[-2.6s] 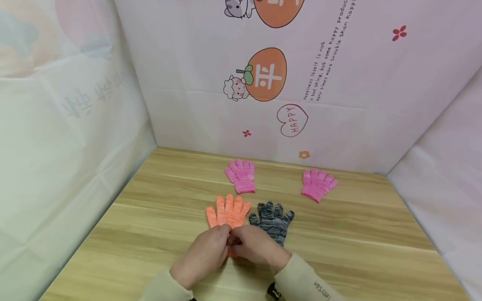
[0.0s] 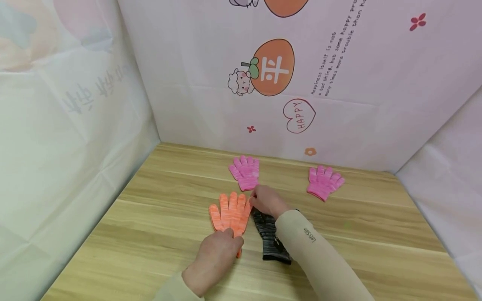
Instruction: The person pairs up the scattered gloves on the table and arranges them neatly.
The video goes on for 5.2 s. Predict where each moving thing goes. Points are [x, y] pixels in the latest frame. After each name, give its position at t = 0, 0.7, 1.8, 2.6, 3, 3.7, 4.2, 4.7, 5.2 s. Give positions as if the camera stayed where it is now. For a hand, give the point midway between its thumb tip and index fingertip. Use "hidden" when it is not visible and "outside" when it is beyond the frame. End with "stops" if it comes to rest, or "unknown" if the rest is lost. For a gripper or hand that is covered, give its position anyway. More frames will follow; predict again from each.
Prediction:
right hand: [257, 204] [257, 202] [245, 195] [247, 197] [245, 198] [237, 192] [236, 195] [234, 197] [242, 188]

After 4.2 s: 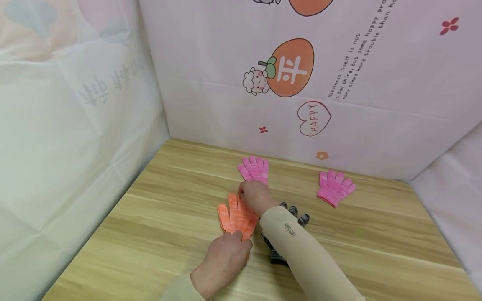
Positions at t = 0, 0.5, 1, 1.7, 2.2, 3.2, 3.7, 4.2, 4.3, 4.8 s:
left hand: [247, 253] [248, 253] [247, 256] [244, 257] [228, 224] [226, 203] [226, 205] [228, 217] [226, 218] [228, 221]
right hand: [245, 196] [244, 198] [252, 190] [240, 237] [238, 241] stops

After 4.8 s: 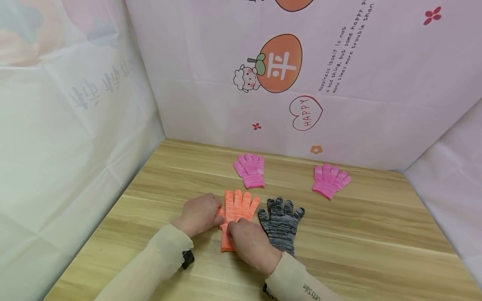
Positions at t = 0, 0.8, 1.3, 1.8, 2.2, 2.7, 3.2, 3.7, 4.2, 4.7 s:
left hand: [223, 217] [231, 196] [233, 195] [231, 193] [231, 192] [232, 192] [232, 199] [233, 201] [226, 204] [223, 214]

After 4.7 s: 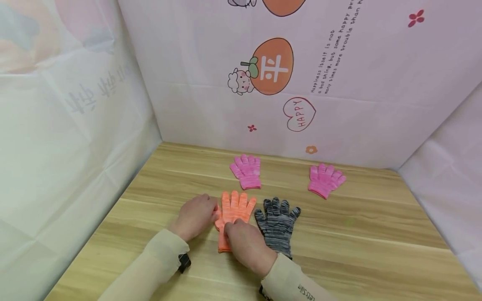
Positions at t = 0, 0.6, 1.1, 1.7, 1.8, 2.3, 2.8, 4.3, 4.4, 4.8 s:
left hand: [220, 215] [232, 228] [238, 239] [237, 239] [237, 240] [238, 241] stops
right hand: [233, 237] [244, 229] [273, 235] [273, 237] [273, 237] [273, 238] [273, 237] [322, 200] [325, 199] [333, 198]

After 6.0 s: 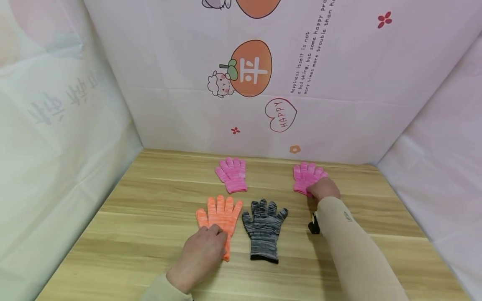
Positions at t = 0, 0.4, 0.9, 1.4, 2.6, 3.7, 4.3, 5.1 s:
pink knit glove: [309, 179] [308, 178] [308, 180] [310, 182] [314, 207] [316, 233] stops
right hand: [317, 193] [318, 192] [320, 191] [322, 190] [326, 213] [330, 245] [334, 248] [314, 238]

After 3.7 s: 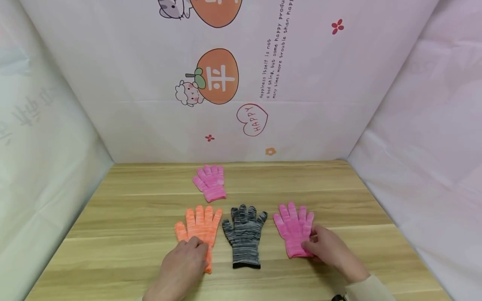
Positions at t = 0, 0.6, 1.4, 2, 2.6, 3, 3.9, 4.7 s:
right hand: [309, 240] [313, 243] [294, 236] [293, 240] [293, 240] [292, 238] [268, 192] [260, 191]

